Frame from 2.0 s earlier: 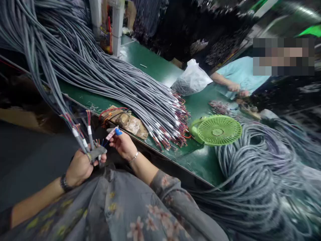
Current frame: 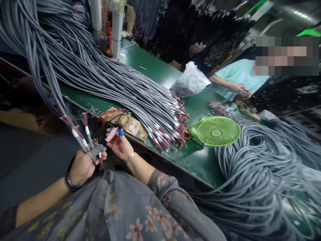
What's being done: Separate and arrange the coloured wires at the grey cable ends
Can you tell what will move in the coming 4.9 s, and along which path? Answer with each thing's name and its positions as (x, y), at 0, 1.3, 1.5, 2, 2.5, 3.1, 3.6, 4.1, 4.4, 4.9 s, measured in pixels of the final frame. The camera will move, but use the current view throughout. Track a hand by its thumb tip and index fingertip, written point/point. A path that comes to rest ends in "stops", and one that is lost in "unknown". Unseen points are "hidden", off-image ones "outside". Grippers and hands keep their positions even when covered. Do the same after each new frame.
bunch of grey cables with coloured wire ends: (86, 147) (82, 165) (69, 160) (88, 151) (92, 151) (85, 149) (87, 149) (84, 149) (87, 150) (92, 151)
left hand: (104, 147)/(99, 147) (105, 168)/(104, 161) (90, 156)/(90, 155) (109, 156)/(107, 153) (110, 156)/(103, 162) (106, 153)/(100, 158) (109, 152)/(101, 158) (105, 151)/(98, 157) (107, 154)/(100, 162) (110, 157)/(102, 163)
right hand: (116, 124)/(110, 133) (112, 160)/(109, 161) (105, 165)/(103, 164) (100, 161)/(105, 158) (101, 152)/(109, 148) (101, 147)/(109, 148) (102, 147)/(110, 148) (101, 146)/(110, 150) (100, 151)/(106, 149) (104, 142)/(111, 146)

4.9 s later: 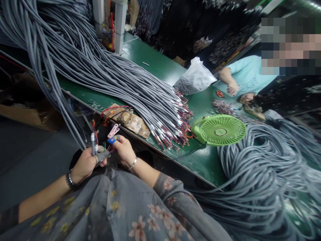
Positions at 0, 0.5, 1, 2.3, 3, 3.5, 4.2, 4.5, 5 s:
bunch of grey cables with coloured wire ends: (93, 147) (90, 146) (89, 145) (93, 140) (98, 135) (95, 139) (97, 137) (94, 138) (91, 140)
left hand: (112, 154)/(104, 159) (109, 152)/(102, 157) (110, 151)/(102, 158) (111, 152)/(101, 156) (111, 147)/(105, 150) (111, 152)/(101, 155) (113, 148)/(103, 151) (111, 148)/(102, 152) (111, 146)/(105, 150)
right hand: (106, 138)/(113, 142) (100, 146)/(108, 147) (104, 143)/(109, 146) (116, 125)/(112, 136) (115, 119)/(110, 130) (117, 121)/(111, 132) (114, 120)/(110, 131) (116, 119)/(110, 131) (115, 122)/(110, 132)

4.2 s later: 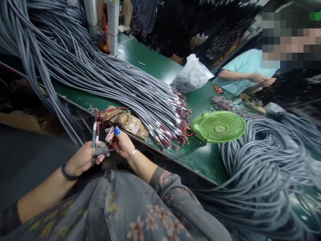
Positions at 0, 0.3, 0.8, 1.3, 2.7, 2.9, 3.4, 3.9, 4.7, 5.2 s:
bunch of grey cables with coloured wire ends: (94, 141) (92, 142) (89, 144) (86, 147) (85, 144) (86, 144) (81, 151) (85, 147) (94, 151) (87, 149)
left hand: (111, 151)/(101, 155) (109, 152)/(100, 155) (109, 149)/(103, 153) (108, 153)/(102, 158) (107, 150)/(102, 152) (107, 150)/(102, 152) (105, 153)/(98, 158) (107, 149)/(102, 152) (111, 158)/(104, 164) (109, 151)/(102, 155)
right hand: (111, 123)/(108, 134) (113, 121)/(108, 134) (112, 124)/(108, 134) (114, 122)/(109, 134) (112, 123)/(107, 132) (111, 123)/(107, 130) (113, 124)/(108, 133) (111, 125)/(109, 134) (99, 153)/(106, 151) (99, 147)/(109, 150)

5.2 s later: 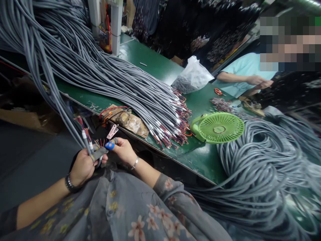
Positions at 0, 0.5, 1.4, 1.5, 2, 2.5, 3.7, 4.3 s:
bunch of grey cables with coloured wire ends: (88, 146) (84, 145) (91, 140) (91, 140) (87, 143) stops
right hand: (101, 144)/(110, 148) (109, 137)/(113, 146) (115, 120)/(109, 130) (116, 120)/(110, 131) (113, 124)/(110, 133) (117, 121)/(113, 134) (115, 124)/(115, 135) (117, 119)/(110, 131)

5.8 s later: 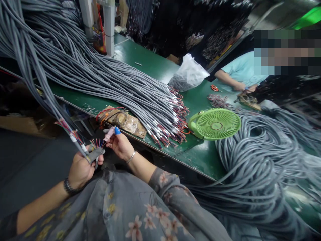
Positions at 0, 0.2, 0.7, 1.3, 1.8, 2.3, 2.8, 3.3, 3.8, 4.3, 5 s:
bunch of grey cables with coloured wire ends: (82, 149) (81, 150) (82, 148) (90, 150) (81, 149) (86, 144) (81, 150) (81, 146) (87, 150) (76, 151) (84, 163)
left hand: (105, 151)/(97, 152) (104, 149)/(95, 152) (103, 149)/(95, 153) (109, 157)/(101, 162) (103, 150)/(97, 153) (105, 148)/(97, 151) (104, 152)/(96, 156) (102, 144)/(98, 151) (102, 148)/(97, 153) (100, 151)/(94, 156) (108, 168)/(98, 176)
right hand: (112, 122)/(107, 133) (111, 123)/(107, 133) (113, 123)/(107, 135) (99, 152)/(105, 150) (106, 141)/(108, 145) (113, 123)/(107, 134) (112, 122)/(109, 135) (112, 124)/(108, 133) (112, 124)/(107, 130) (115, 130)/(109, 140) (93, 158)/(100, 156)

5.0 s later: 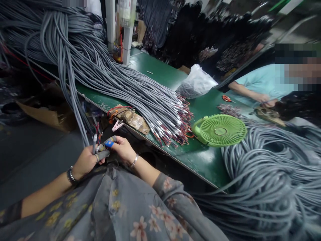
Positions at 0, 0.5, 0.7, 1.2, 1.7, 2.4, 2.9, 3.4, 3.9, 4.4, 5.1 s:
bunch of grey cables with coloured wire ends: (94, 147) (93, 148) (95, 144) (98, 137) (109, 149) (101, 140) (100, 139) (102, 141) (99, 138) stops
left hand: (113, 154)/(104, 160) (112, 154)/(104, 161) (114, 151)/(106, 157) (115, 143)/(111, 146) (120, 155)/(121, 153) (113, 144)/(107, 151) (113, 143)/(110, 147) (115, 148)/(111, 151) (114, 144)/(109, 148) (112, 144)/(108, 148) (112, 143)/(107, 146)
right hand: (102, 143)/(107, 144) (126, 137)/(128, 140) (124, 134)/(127, 140) (122, 130)/(122, 137) (110, 147)/(113, 149) (109, 139)/(116, 143) (110, 139)/(116, 142) (107, 140)/(113, 141) (109, 138)/(115, 142) (107, 138)/(114, 142) (106, 137)/(113, 141)

